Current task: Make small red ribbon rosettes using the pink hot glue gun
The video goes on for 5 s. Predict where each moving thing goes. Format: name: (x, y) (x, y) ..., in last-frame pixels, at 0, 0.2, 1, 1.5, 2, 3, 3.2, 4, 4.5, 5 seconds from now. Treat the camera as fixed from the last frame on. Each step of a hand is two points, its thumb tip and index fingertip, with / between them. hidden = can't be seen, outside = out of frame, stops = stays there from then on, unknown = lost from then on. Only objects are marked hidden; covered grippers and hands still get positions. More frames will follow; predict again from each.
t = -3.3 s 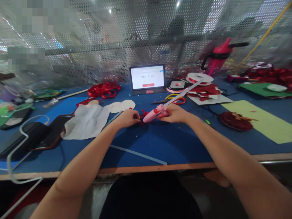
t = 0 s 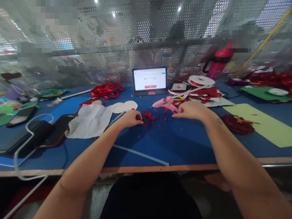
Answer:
small red ribbon piece: (144, 124) (144, 124) (144, 124) (147, 111) (150, 113) stops
left hand: (142, 123)/(141, 122) (141, 123)/(141, 122) (141, 123)/(141, 122) (147, 113)/(146, 111) (148, 113)/(148, 113) stops
right hand: (171, 116)/(183, 117) (155, 124)/(155, 122) (148, 122)/(148, 123) (157, 109)/(158, 110) (156, 113)/(155, 113) (155, 112)/(154, 111) (153, 115)/(152, 113) stops

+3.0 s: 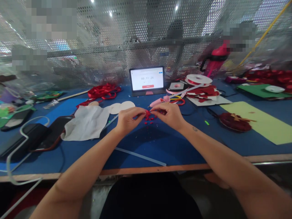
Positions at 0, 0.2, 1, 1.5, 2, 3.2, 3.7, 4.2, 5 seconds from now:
right hand: (152, 112)/(151, 111) (150, 115)/(149, 113) (151, 114)/(150, 113) (152, 114)/(150, 114) (150, 115)/(150, 113) (152, 114)/(151, 114) (152, 114)/(150, 113) (153, 114)/(151, 114) (153, 116)/(151, 118)

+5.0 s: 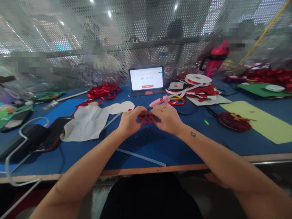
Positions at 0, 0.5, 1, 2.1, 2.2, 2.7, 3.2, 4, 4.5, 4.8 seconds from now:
smartphone in reddish case: (52, 134) (52, 134) (52, 134) (52, 134) (54, 132) (60, 126) (59, 125) (52, 132) (54, 136) (50, 136)

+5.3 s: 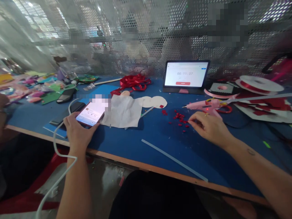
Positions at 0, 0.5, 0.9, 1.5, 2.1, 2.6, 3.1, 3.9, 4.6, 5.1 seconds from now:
left hand: (97, 122)/(81, 112) (96, 122)/(81, 112) (97, 123)/(81, 114) (137, 116)/(135, 113) (165, 113)/(164, 113) (153, 105)/(159, 100) (159, 111)/(161, 111) (168, 100)/(166, 101) (159, 106)/(162, 106) (161, 104)/(162, 106)
right hand: (191, 122)/(192, 123) (186, 122)/(189, 122) (190, 119)/(188, 116) (195, 119)/(191, 117) (192, 120)/(197, 123) (196, 121)/(208, 125) (195, 121)/(202, 124) (192, 112)/(191, 112) (192, 116)/(187, 114) (224, 103)/(221, 115)

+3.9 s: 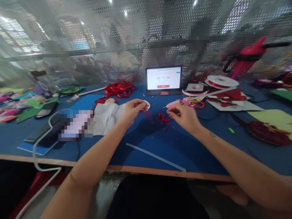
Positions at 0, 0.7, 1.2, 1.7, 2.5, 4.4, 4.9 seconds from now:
pink hot glue gun: (181, 103) (181, 103) (181, 103) (182, 104) hidden (168, 124) (161, 119)
small red ribbon piece: (146, 108) (145, 110) (147, 114) (149, 120) (150, 129) stops
left hand: (147, 104)/(146, 105) (143, 110)/(147, 109) (144, 108)/(146, 110) (147, 120)/(148, 122) (148, 127)/(146, 126) stops
right hand: (169, 112)/(168, 112) (170, 116)/(166, 114) (189, 101)/(191, 111) (181, 115)/(188, 113) unknown

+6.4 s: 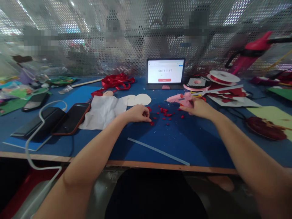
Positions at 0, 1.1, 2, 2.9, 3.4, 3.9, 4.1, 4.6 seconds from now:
small red ribbon piece: (152, 124) (152, 123) (165, 111) (165, 109) stops
left hand: (151, 121)/(147, 120) (149, 121)/(147, 120) (162, 112)/(162, 112) (162, 110)/(163, 112) stops
right hand: (181, 108)/(189, 109) (153, 124)/(155, 124) (173, 111)/(171, 112) (169, 111)/(168, 110) (170, 110)/(168, 111) stops

